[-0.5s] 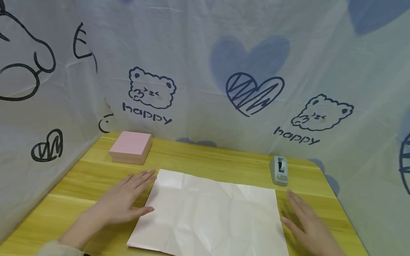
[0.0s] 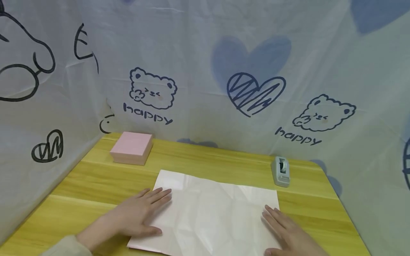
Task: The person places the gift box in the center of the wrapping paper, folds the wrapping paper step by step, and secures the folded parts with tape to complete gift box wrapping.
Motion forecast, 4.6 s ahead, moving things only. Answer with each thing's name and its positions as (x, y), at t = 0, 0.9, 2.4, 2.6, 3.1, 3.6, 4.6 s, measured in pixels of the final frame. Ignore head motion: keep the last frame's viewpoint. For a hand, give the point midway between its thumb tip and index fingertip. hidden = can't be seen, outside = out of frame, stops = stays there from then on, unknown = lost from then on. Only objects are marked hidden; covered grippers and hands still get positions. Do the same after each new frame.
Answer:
pink wrapping paper: (213, 217) (207, 209) (207, 201) stops
left hand: (168, 209) (164, 204) (141, 151) (131, 145) (126, 142) stops
right hand: (257, 224) (249, 220) (224, 157) (204, 149) (168, 148) (151, 152) (150, 147)

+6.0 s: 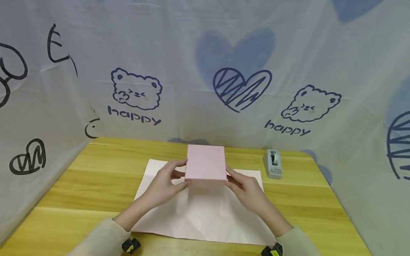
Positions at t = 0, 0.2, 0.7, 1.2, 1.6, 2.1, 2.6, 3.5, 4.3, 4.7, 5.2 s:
pink square gift box: (206, 165) (213, 174) (216, 190) (214, 192) stops
left hand: (189, 169) (195, 177) (197, 192) (197, 197) (196, 198) (196, 195) (199, 191) unknown
right hand: (222, 172) (229, 181) (230, 196) (228, 199) (228, 202) (229, 200) (255, 187) (256, 192) (243, 183) (224, 184) (221, 196)

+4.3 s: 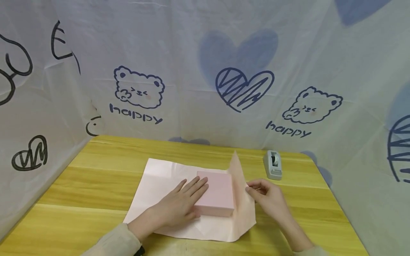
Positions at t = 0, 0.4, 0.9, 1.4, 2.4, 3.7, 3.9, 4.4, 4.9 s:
left hand: (203, 195) (202, 195) (201, 191) (195, 190) (197, 189) (200, 194) stops
right hand: (243, 183) (224, 183) (221, 195) (215, 196) (209, 193) (225, 168) stops

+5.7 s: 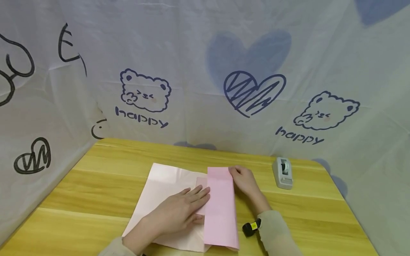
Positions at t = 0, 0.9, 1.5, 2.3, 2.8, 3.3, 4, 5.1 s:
right hand: (228, 169) (228, 174) (230, 177) (238, 211) (233, 217) (234, 221) (232, 229) (233, 241)

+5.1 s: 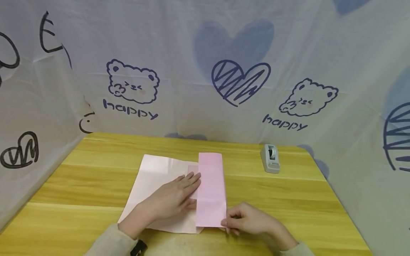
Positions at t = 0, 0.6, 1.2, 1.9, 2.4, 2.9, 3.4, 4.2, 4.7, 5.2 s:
right hand: (224, 223) (219, 214) (225, 209) (221, 207) (220, 207) (220, 223) (223, 192) (207, 177) stops

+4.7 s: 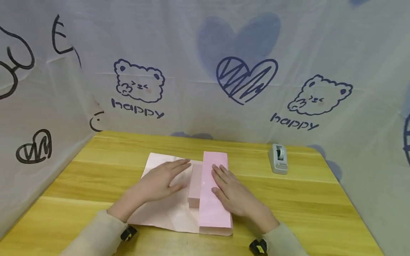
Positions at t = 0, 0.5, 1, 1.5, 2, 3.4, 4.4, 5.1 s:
pink wrapping paper: (193, 192) (193, 192) (192, 193) (192, 193) (193, 192) (209, 193) stops
left hand: (188, 172) (156, 161) (153, 166) (146, 176) (164, 165) (213, 180) (213, 174) (194, 154)

